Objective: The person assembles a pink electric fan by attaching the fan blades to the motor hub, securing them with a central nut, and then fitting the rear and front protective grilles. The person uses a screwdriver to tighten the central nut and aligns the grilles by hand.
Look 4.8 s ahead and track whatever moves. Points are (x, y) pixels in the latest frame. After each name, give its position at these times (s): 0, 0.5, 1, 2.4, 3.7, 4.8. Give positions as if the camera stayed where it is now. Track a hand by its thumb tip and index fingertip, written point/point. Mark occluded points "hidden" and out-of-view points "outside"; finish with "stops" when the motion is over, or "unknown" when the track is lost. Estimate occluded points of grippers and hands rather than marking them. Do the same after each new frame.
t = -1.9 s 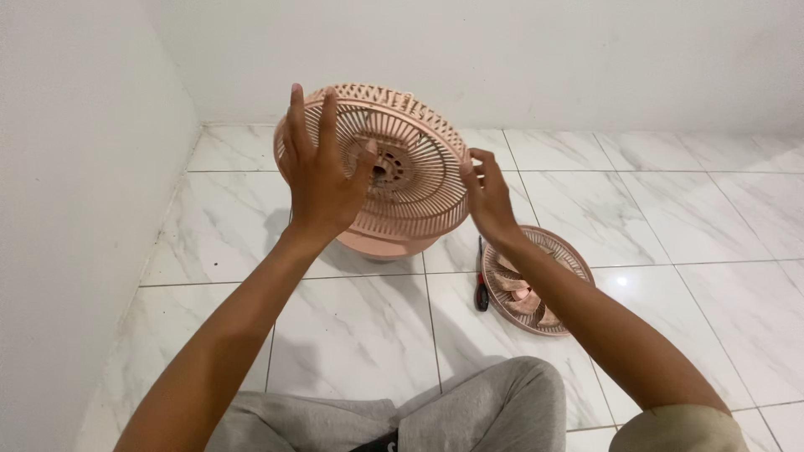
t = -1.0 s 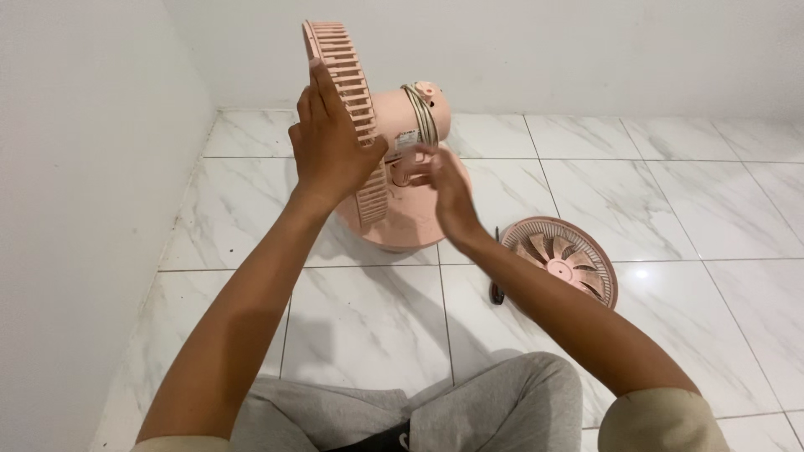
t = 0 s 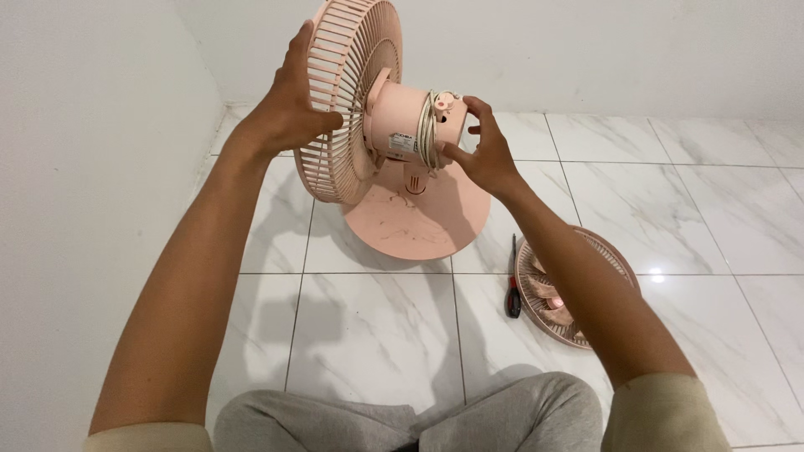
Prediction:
pink electric fan body with rear grille: (389, 129) (388, 127) (395, 112) (410, 109) (431, 111) (455, 134)
left hand: (342, 123)/(306, 20) (435, 183)/(411, 113) (437, 151)/(404, 101) (428, 158)/(413, 103) (430, 127)/(392, 92) (419, 103)/(404, 74)
right hand: (439, 149)/(465, 98) (438, 151)/(468, 106) (427, 142)/(463, 112) (440, 115)/(449, 105) (456, 155)/(461, 123) (534, 156)/(537, 131)

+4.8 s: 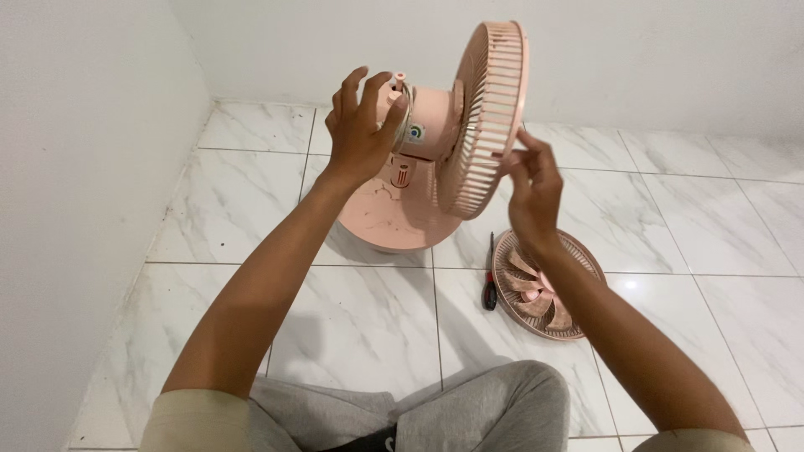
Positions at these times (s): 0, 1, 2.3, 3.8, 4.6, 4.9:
pink electric fan body with rear grille: (437, 136) (433, 166) (398, 165) (382, 127) (386, 115) (394, 110)
left hand: (404, 105)/(389, 77) (418, 142)/(432, 110) (384, 167)/(373, 101) (334, 121)/(335, 64) (401, 149)/(390, 115) (418, 147)/(390, 117)
right hand: (511, 158)/(514, 135) (511, 163)/(525, 134) (493, 160)/(498, 148) (432, 132)/(454, 97) (411, 143)/(447, 121) (399, 146)/(440, 127)

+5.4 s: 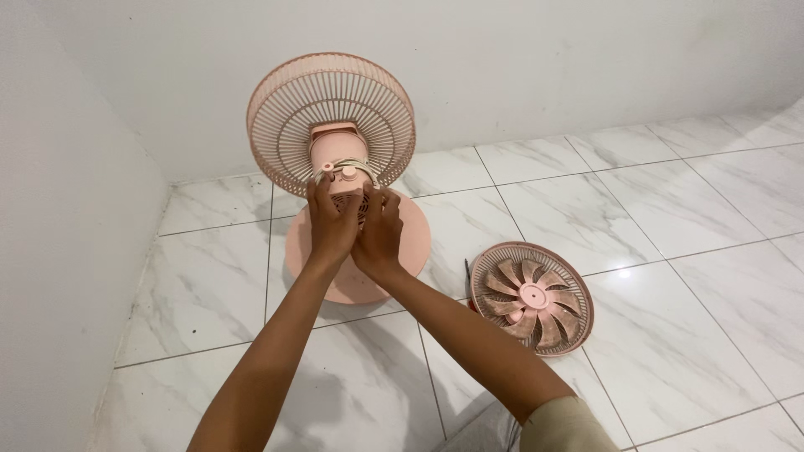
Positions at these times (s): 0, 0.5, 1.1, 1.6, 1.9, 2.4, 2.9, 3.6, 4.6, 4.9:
pink electric fan body with rear grille: (339, 163) (352, 163) (362, 170) (371, 174) (372, 179) (378, 189) (379, 200) (372, 212) (336, 218) (327, 218)
left hand: (358, 193)/(326, 173) (353, 191)/(319, 174) (344, 192)/(303, 163) (333, 194)/(309, 164) (323, 192)/(298, 166) (390, 195)/(370, 158) (396, 212)/(377, 165) (325, 232)/(327, 177) (326, 212)/(297, 163) (345, 213)/(295, 165)
right hand: (346, 219)/(371, 183) (351, 229)/(358, 195) (427, 163)/(447, 132) (454, 154)/(456, 141) (456, 174)/(455, 157) (434, 220)/(435, 198) (394, 263)/(395, 227) (454, 167)/(471, 137) (402, 222)/(405, 204) (397, 228)/(392, 210)

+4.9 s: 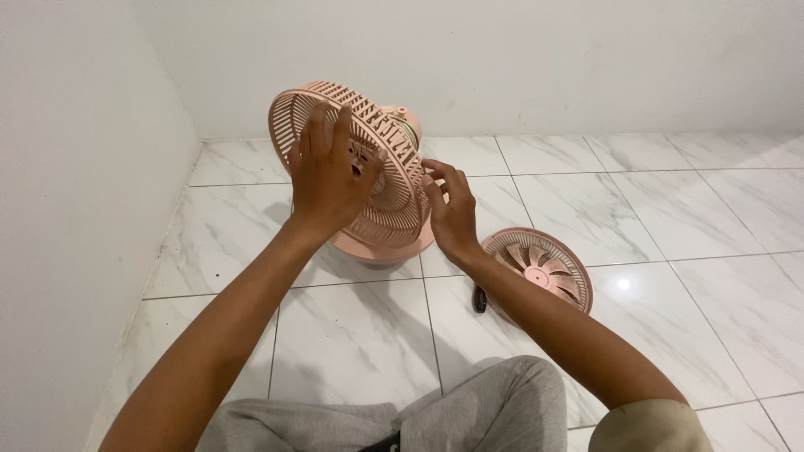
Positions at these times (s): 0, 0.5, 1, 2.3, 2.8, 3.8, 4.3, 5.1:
pink electric fan body with rear grille: (358, 169) (360, 169) (357, 165) (369, 178) (374, 174) (396, 180) stops
left hand: (384, 157)/(344, 107) (364, 176)/(337, 130) (341, 243)/(316, 235) (323, 242)/(330, 243) (326, 238)/(331, 239) (356, 245)/(326, 229) (373, 267)/(361, 235) (397, 266)/(386, 231)
right hand: (427, 178)/(423, 162) (440, 185)/(440, 163) (420, 235)/(439, 229) (429, 222)/(432, 224) (419, 221)/(414, 224) (414, 229)/(434, 210) (393, 266)/(395, 231) (426, 279)/(422, 241)

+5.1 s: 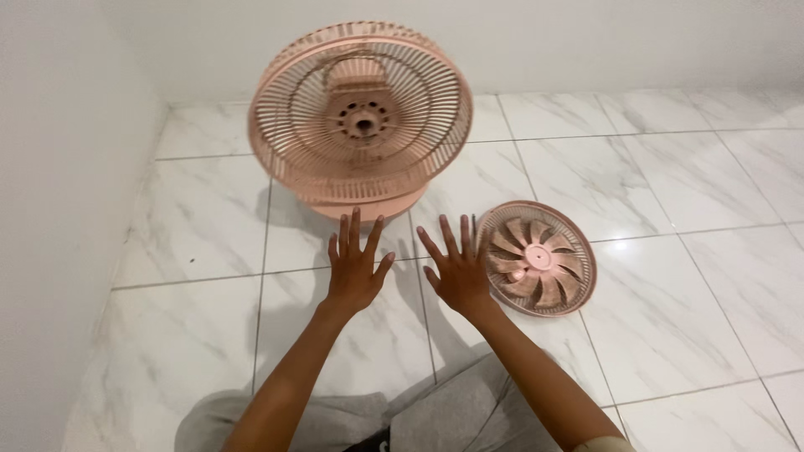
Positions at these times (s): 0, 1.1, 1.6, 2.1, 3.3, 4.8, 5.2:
pink fan blade rotor: (538, 256) (538, 256) (542, 261) (540, 259) (469, 261) (411, 205) (391, 171)
left hand: (393, 257)/(380, 218) (512, 276)/(513, 250) (526, 273)/(525, 248) (525, 274)/(524, 246) (440, 278)/(444, 244) (391, 226)/(385, 190) (375, 192)/(366, 157)
right hand: (425, 269)/(421, 230) (553, 294)/(575, 270) (543, 286)/(560, 263) (536, 276)/(557, 254) (472, 285)/(485, 239) (420, 227)/(430, 191) (401, 190)/(413, 154)

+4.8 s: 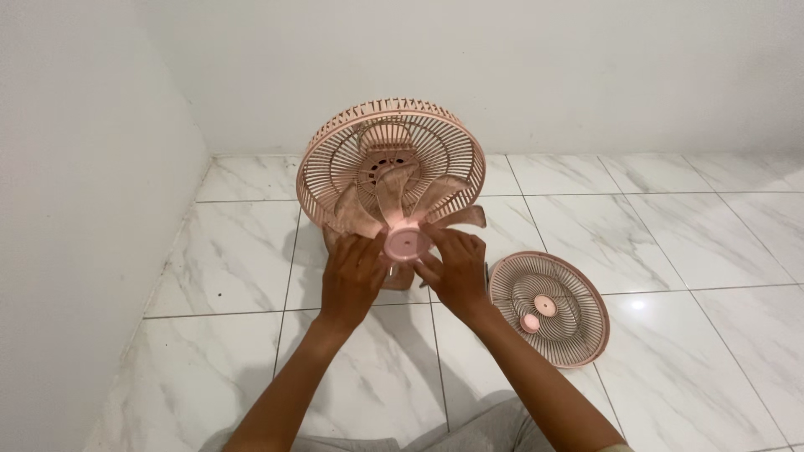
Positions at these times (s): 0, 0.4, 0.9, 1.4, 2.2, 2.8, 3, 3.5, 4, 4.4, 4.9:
pink fan blade rotor: (406, 242) (389, 213) (387, 203) (387, 202) (391, 201) stops
left hand: (387, 262)/(382, 228) (374, 231)/(367, 200) (368, 220)/(365, 191) (369, 225)/(364, 193) (367, 234)/(371, 205) (349, 127)/(332, 87) (348, 127)/(342, 106) (349, 130)/(342, 108) stops
right hand: (415, 264)/(423, 231) (398, 230)/(408, 198) (395, 221)/(404, 187) (395, 218)/(404, 185) (377, 221)/(408, 184) (376, 221)/(412, 184) (376, 215)/(414, 187) (378, 215)/(413, 182) (383, 212)/(410, 178) (387, 213)/(413, 180) (414, 195)/(406, 200)

